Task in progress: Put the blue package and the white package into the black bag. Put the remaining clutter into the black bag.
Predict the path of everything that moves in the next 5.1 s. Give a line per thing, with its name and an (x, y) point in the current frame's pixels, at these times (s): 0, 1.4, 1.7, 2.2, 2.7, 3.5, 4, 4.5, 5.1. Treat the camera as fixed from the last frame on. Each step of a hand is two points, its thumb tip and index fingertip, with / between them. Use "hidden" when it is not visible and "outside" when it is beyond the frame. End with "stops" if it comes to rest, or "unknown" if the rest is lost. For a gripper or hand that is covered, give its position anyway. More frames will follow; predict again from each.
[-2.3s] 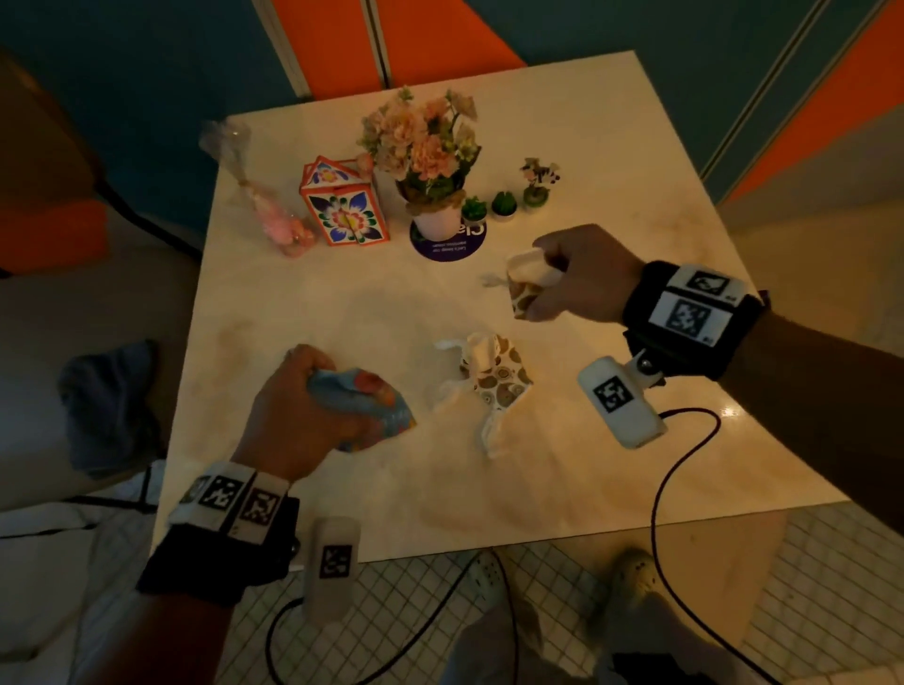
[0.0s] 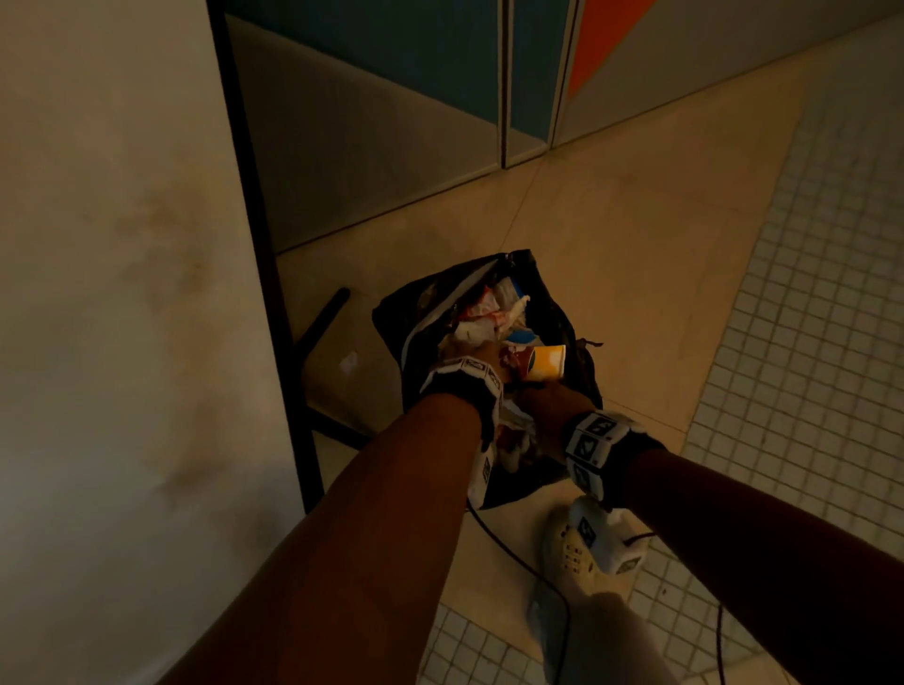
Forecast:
blue package: (520, 339) hidden hidden hidden hidden hidden hidden hidden (460, 393)
torn white wrapper with brown spots: outside outside outside outside outside outside outside (3, 416) (333, 268)
left hand: (496, 391)/(481, 354) outside outside outside outside outside outside outside outside
right hand: (532, 421)/(519, 388) outside outside outside outside outside outside unknown

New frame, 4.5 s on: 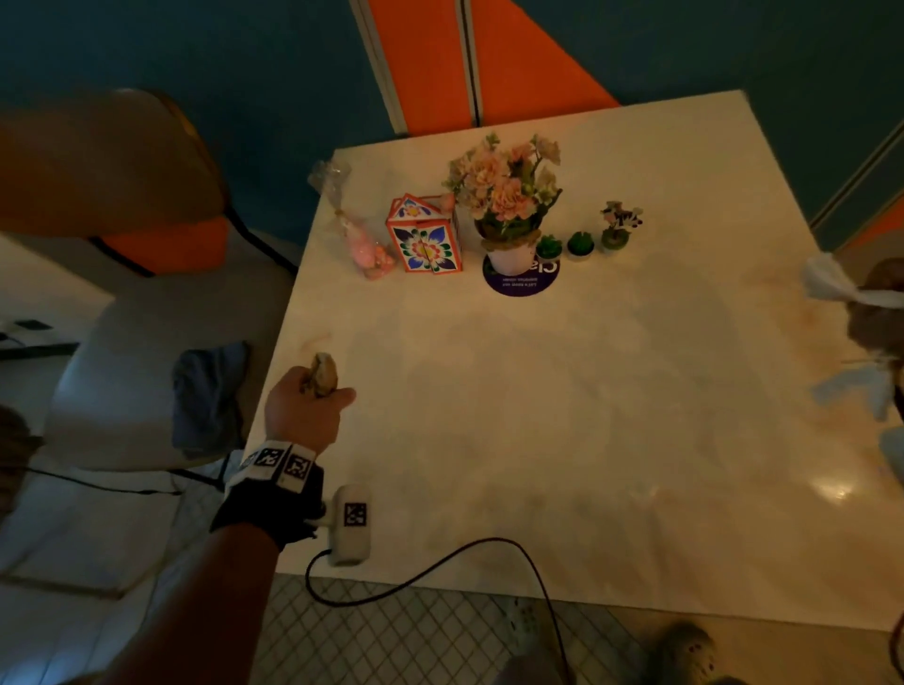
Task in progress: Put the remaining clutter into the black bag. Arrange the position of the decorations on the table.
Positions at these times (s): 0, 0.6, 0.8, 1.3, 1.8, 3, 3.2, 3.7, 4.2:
torn white wrapper with brown spots: (825, 359) outside outside outside (857, 383) (860, 396) outside hidden hidden
crumpled brown scrap: (322, 376) (837, 268) outside hidden hidden hidden hidden hidden hidden
left hand: (358, 389)/(330, 394) (845, 305)/(819, 280) outside outside/(849, 354) (852, 390)/(820, 367) outside/(865, 390) outside/(893, 368) outside unknown

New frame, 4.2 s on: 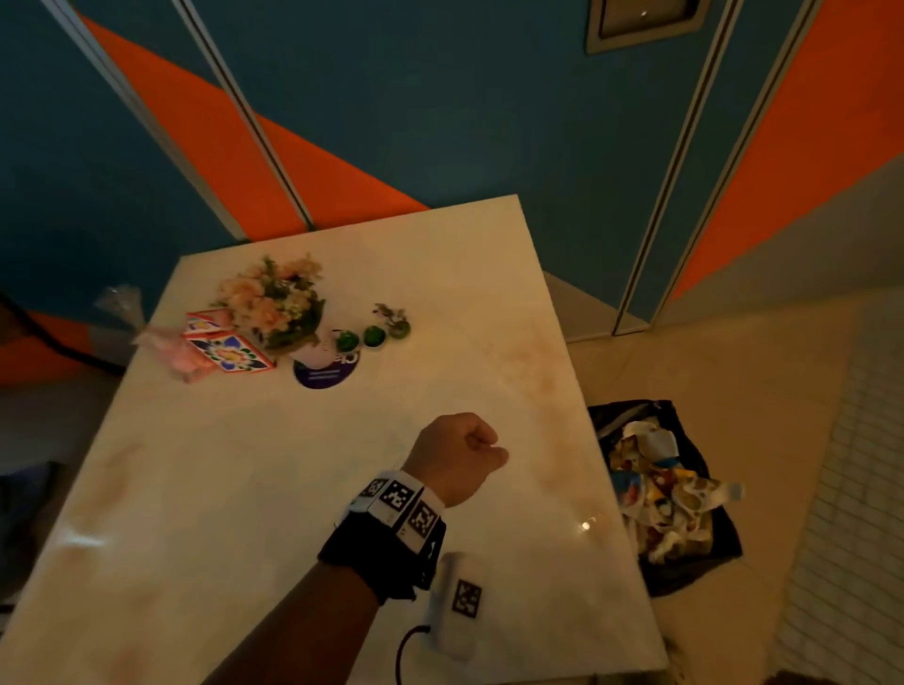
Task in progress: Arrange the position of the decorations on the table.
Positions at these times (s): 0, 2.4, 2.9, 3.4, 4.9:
pink figurine in cellophane: (174, 352) hidden hidden (149, 334) (149, 334)
painted house-shaped box: (226, 346) (226, 346) (226, 346) (226, 346) (200, 318)

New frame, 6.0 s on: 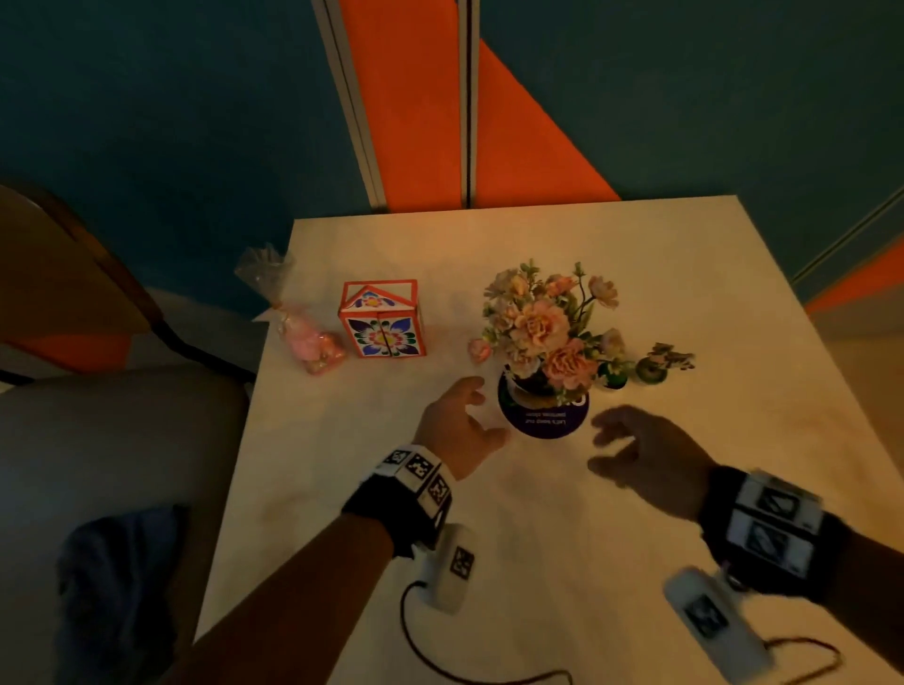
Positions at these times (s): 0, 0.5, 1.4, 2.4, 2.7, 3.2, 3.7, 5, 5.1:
pot of pink flowers: (542, 336) (555, 336) (475, 289) stops
small green succulent: (613, 376) (613, 376) (613, 376) (613, 376) (613, 376) (610, 369) hidden (565, 338) (565, 338)
small cow figurine on green base: (660, 363) (660, 363) (660, 363) (660, 363) (660, 363) (660, 363) (660, 363) (653, 361) (640, 351)
left hand: (510, 430)/(486, 379) (545, 407)/(511, 373) (480, 355)/(441, 328) (581, 379)/(596, 349) (542, 349)/(550, 327) (541, 352)/(552, 316) (533, 425)/(532, 407) (565, 626)/(540, 632) outside
right hand: (587, 465)/(587, 435) (554, 395)/(558, 350) (481, 347)/(498, 305) (637, 437)/(624, 402) (632, 412)/(600, 359) (609, 398)/(594, 366) (574, 349)/(561, 327) (633, 376)/(639, 352) (624, 367)/(628, 345)

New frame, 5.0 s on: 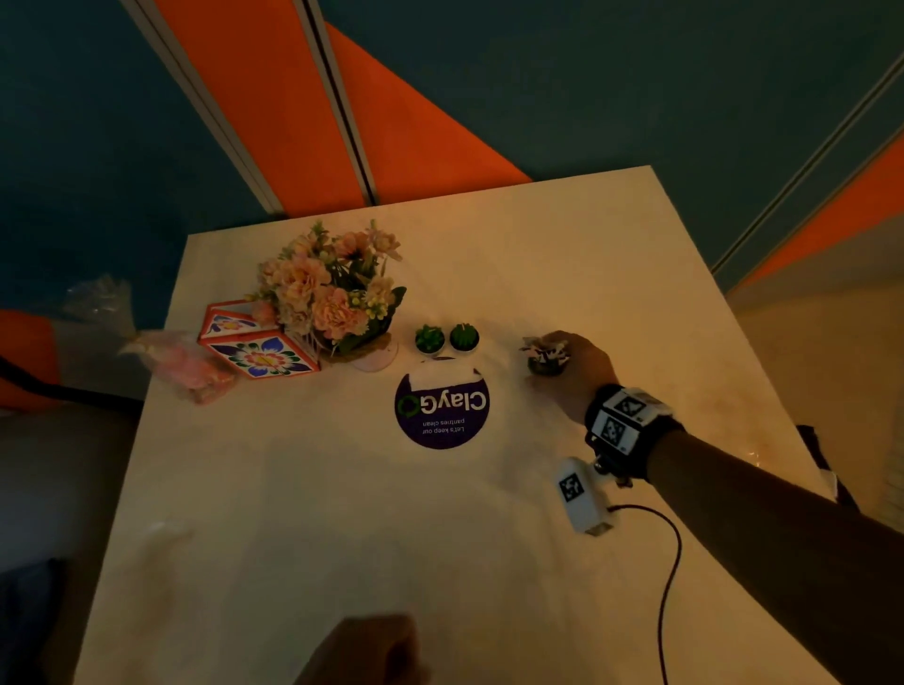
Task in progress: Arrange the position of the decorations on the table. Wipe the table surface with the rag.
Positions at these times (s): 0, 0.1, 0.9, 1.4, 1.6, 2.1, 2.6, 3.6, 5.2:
small cow figurine on green base: (547, 356) (533, 346) (498, 325) stops
left hand: (438, 658)/(414, 666) outside outside unknown
right hand: (530, 374)/(538, 346) (520, 365)/(526, 340) (491, 348)/(495, 323) unknown

